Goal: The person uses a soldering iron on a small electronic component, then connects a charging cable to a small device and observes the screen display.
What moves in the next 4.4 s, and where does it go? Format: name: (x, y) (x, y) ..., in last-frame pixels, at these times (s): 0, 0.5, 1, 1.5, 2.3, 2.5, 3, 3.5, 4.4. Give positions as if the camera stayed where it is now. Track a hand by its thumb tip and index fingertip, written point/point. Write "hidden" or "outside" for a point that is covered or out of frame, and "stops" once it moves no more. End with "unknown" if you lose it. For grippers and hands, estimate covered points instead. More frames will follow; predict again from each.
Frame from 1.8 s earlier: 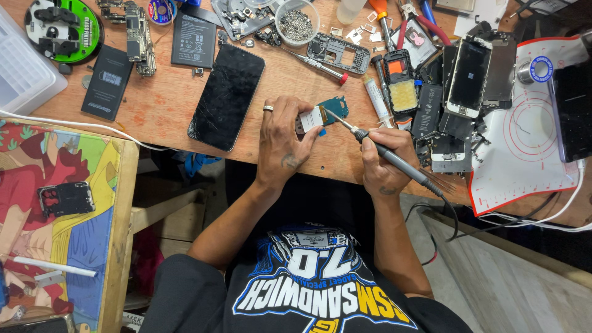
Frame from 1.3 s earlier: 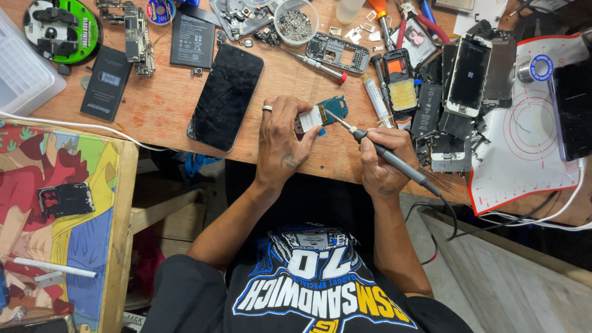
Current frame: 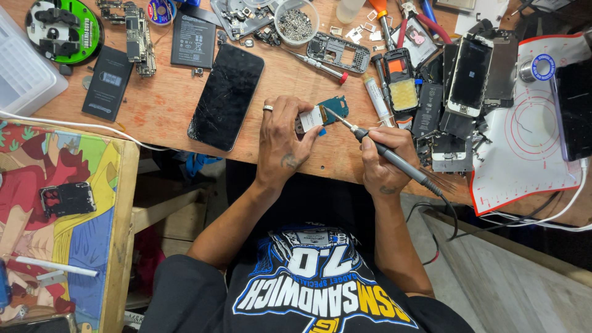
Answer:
right hand: (366, 139)/(374, 134) (366, 138)/(373, 135) (365, 138)/(373, 133) (373, 143)/(381, 140) (370, 151)/(376, 146) stops

